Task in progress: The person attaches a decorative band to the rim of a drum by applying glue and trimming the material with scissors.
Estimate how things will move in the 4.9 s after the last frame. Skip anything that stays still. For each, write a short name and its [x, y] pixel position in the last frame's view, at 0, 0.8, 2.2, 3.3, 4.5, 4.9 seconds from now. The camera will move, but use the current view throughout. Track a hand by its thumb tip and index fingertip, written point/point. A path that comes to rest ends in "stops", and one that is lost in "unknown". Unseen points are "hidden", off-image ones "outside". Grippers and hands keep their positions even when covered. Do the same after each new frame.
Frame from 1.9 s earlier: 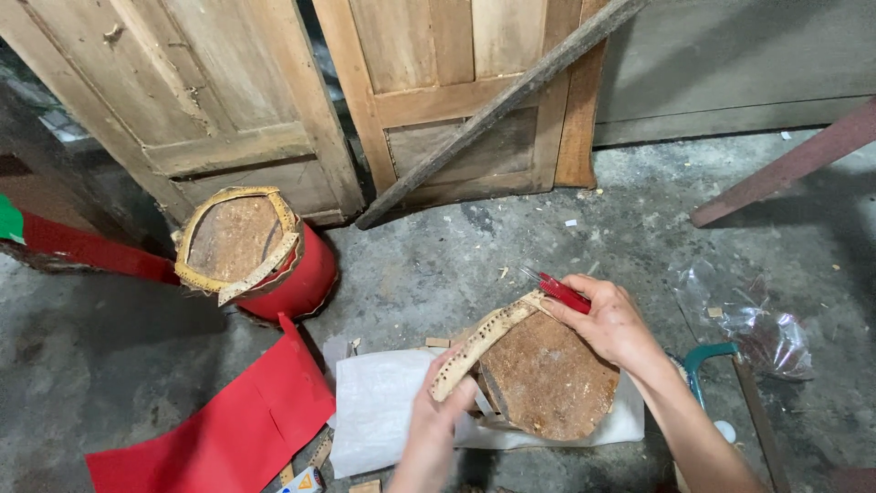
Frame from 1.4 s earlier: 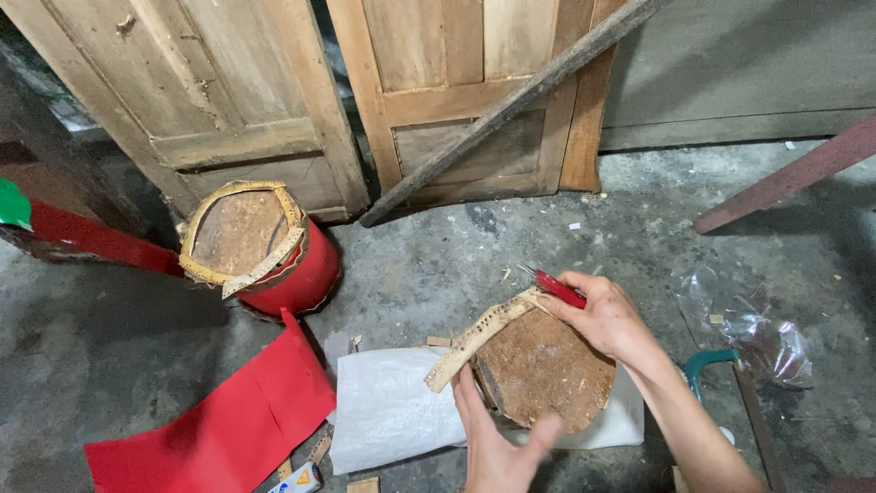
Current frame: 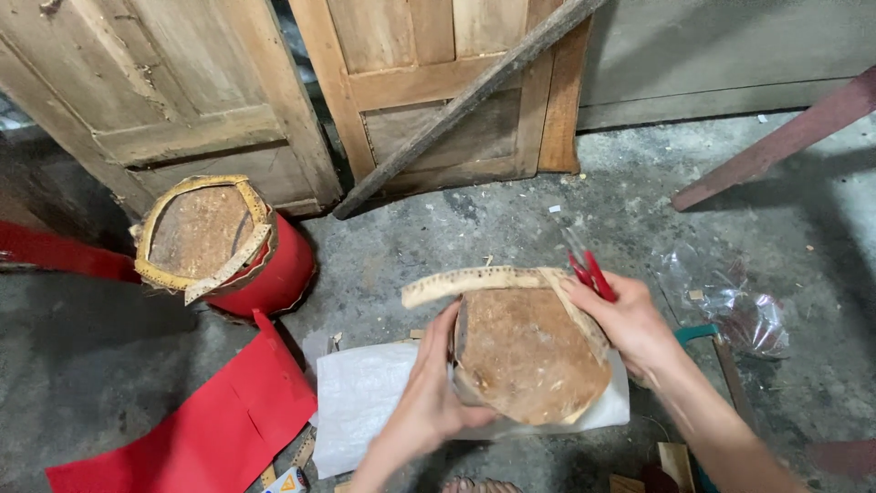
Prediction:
small brown unfinished drum: [527, 355] [491, 403] [496, 422] [499, 421] [507, 411] [509, 412]
red-handled snip scissors: [587, 271] [598, 381] [570, 406] [571, 343] [532, 325] [527, 329]
speckled beige L-shaped band: [534, 278] [546, 361] [532, 383] stops
left hand: [506, 421]/[457, 304] [433, 428]/[466, 320] [510, 347]/[458, 343] [508, 348]/[465, 338] [511, 348]/[470, 341] [513, 350]/[472, 342]
right hand: [564, 288]/[562, 283] [564, 386]/[559, 388] [542, 411]/[545, 413] [545, 357]/[536, 343] [541, 340]/[532, 346] [532, 342]/[532, 350]

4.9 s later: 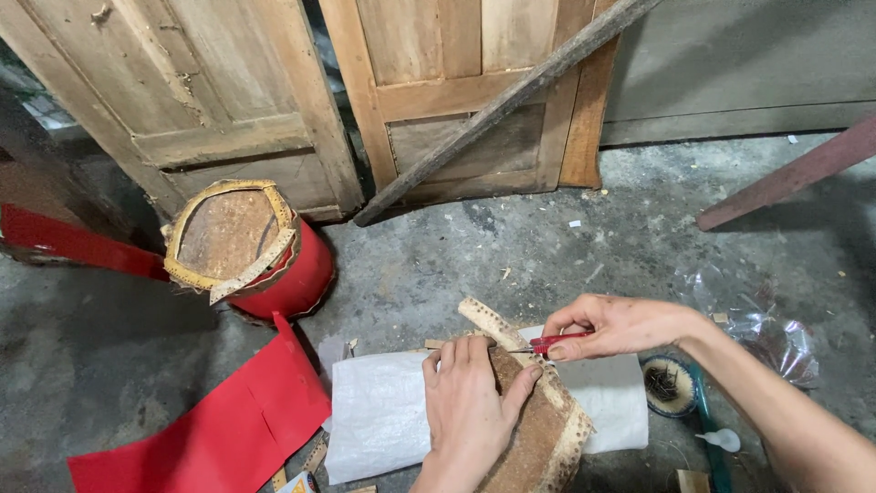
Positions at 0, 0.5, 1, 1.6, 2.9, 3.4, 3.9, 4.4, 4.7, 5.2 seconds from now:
red-handled snip scissors: [550, 344] [544, 346] [541, 344] [542, 342] [535, 347] [535, 349] [534, 344] [534, 346] stops
left hand: [535, 364]/[492, 355] [536, 365]/[491, 355] [537, 364]/[492, 352] [536, 368]/[491, 351] [535, 369]/[490, 349] [535, 371]/[489, 349] [536, 369]/[487, 354] [533, 368]/[486, 353] [533, 367]/[484, 351] [535, 369]/[473, 336]
right hand: [556, 357]/[554, 366] [558, 356]/[560, 366] [550, 355]/[551, 366] [547, 356]/[539, 366] [526, 330]/[576, 346] [532, 326]/[576, 364] [532, 325]/[584, 364] [535, 325]/[570, 353] [525, 326]/[584, 369] [524, 332]/[582, 361]

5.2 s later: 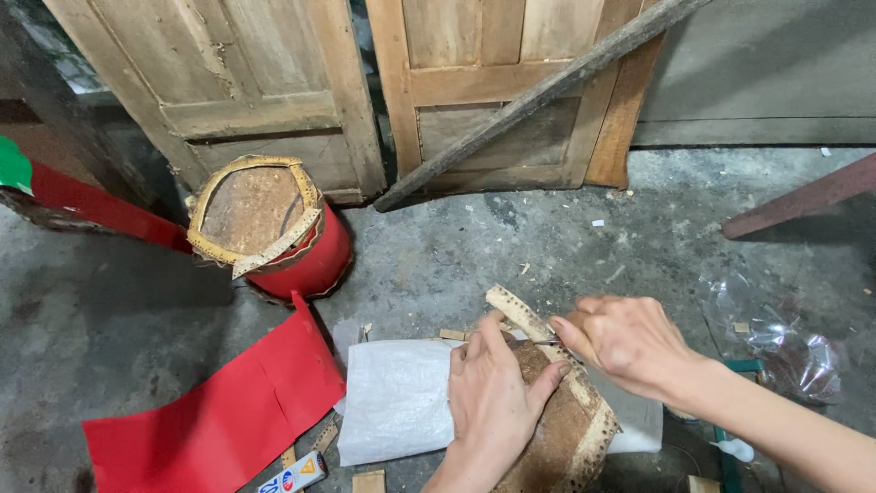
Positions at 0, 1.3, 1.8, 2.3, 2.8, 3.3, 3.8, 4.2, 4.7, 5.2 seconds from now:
left hand: [564, 362]/[502, 325] [571, 362]/[513, 297] [569, 361]/[509, 303] [571, 364]/[511, 303] [570, 362]/[510, 302] [571, 362]/[510, 299] [567, 360]/[509, 296] stops
right hand: [552, 325]/[611, 357] [558, 326]/[604, 345] [555, 326]/[598, 343] [542, 320]/[602, 344] [555, 316]/[610, 359] [555, 313]/[611, 359] [547, 316]/[600, 354] [551, 315]/[592, 343] [539, 318]/[574, 338] [543, 317]/[576, 333]

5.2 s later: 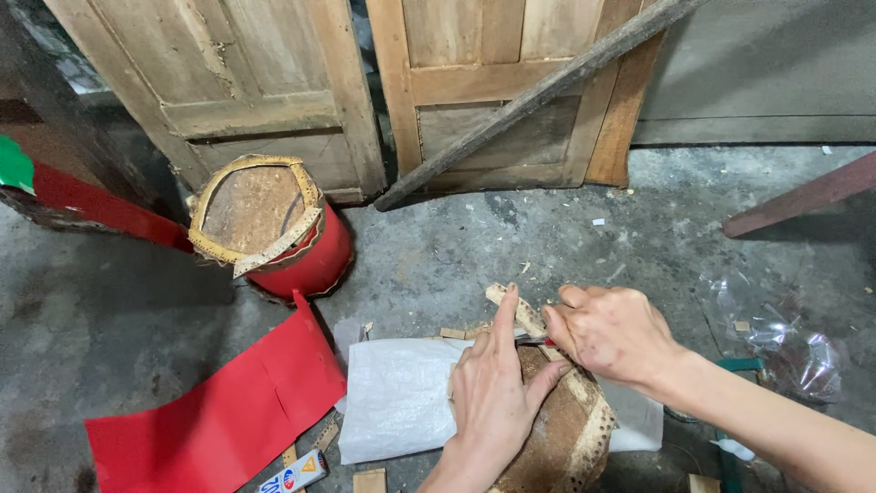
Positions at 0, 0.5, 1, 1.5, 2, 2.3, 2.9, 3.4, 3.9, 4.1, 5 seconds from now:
small brown unfinished drum: [546, 422] [541, 422] [544, 424] [543, 421] [543, 421] [546, 420] [522, 413] [547, 409] [587, 391] [599, 396] [603, 398]
red-handled snip scissors: [546, 341] [541, 342] [545, 346] [561, 336] [614, 315] [659, 403] [619, 461] [664, 443] [665, 357] [671, 358] [683, 364]
speckled beige L-shaped band: [584, 392] [579, 391] [581, 393] [577, 385] [579, 386] [581, 386] [580, 382] [592, 358] [575, 322] [587, 326] [594, 331]
left hand: [565, 359]/[508, 289] [566, 360]/[508, 289] [569, 360]/[509, 289] [569, 360]/[505, 288] [565, 357]/[503, 288] [558, 354]/[493, 280] [508, 351]/[468, 285] [493, 366]/[500, 338] [566, 419]/[509, 381] [571, 437]/[514, 393] [530, 366]/[534, 378]
right hand: [543, 316]/[575, 332] [542, 316]/[580, 344] [536, 321]/[572, 336] [542, 320]/[598, 349] [596, 325]/[598, 299] [636, 387]/[609, 372] [588, 458]/[605, 454] [618, 440]/[608, 408] [643, 343]/[618, 347] [655, 347]/[649, 353] [663, 341]/[638, 333]

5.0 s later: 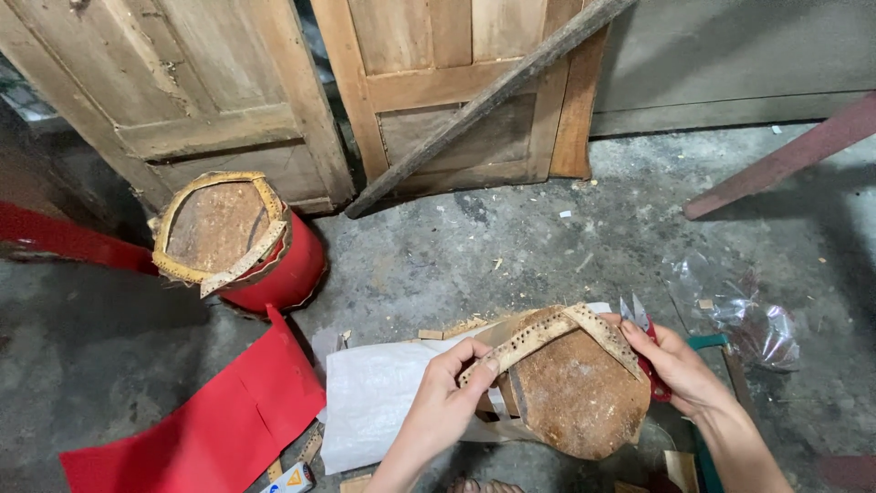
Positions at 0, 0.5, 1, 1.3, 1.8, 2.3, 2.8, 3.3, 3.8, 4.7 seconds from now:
red-handled snip scissors: [646, 346] [579, 395] [565, 441] [555, 433] [544, 435] [541, 428] stops
speckled beige L-shaped band: [558, 322] [559, 328] [573, 324] [577, 323] [569, 325] [568, 326] [567, 325] [568, 324] [570, 322] [582, 319]
left hand: [495, 361]/[500, 372] [497, 362]/[495, 374] [508, 357]/[501, 370] [518, 362]/[516, 375] [517, 368]/[515, 387] [518, 372]/[516, 389] [518, 366]/[515, 383] [516, 371]/[510, 387] [519, 369]/[508, 390] [523, 364]/[518, 391]
right hand: [626, 326]/[604, 320] [571, 393]/[549, 407] [544, 400]/[530, 419] [536, 390]/[522, 413] [532, 379]/[525, 422] [534, 381]/[517, 419] [533, 373]/[528, 435] [543, 358]/[521, 438] [549, 351]/[515, 420] [551, 355]/[535, 448]

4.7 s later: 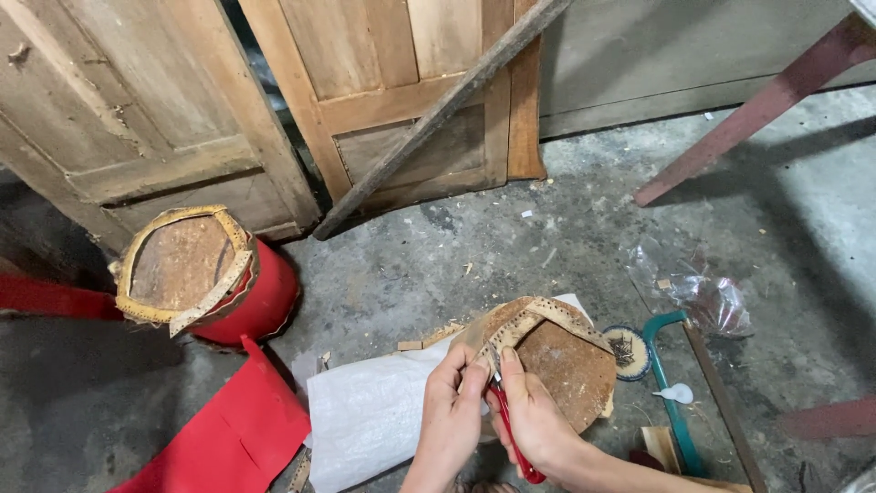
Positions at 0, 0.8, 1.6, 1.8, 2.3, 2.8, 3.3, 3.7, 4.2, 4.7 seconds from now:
red-handled snip scissors: [505, 414] [502, 410] [499, 408] [502, 409] [507, 408] [530, 404] [530, 406] [530, 394] [696, 420] hidden
short beige band offcut: hidden hidden hidden hidden [455, 366] [380, 391] [378, 402] stops
left hand: [486, 360]/[483, 386] [478, 356]/[472, 381] [477, 359]/[480, 372] [473, 358]/[481, 365] [453, 339]/[446, 368] [378, 397]/[379, 405] [507, 459]/[460, 351] [506, 397]/[474, 348] [549, 418]/[484, 333] [557, 419]/[483, 332]
right hand: [509, 348]/[503, 438] [501, 341]/[489, 416] [498, 337]/[488, 408] [498, 338]/[491, 410] [494, 340]/[485, 411] [501, 346]/[494, 411] [501, 348]/[498, 412] [505, 345]/[499, 399] [679, 368]/[677, 435] [605, 438]/[598, 459]

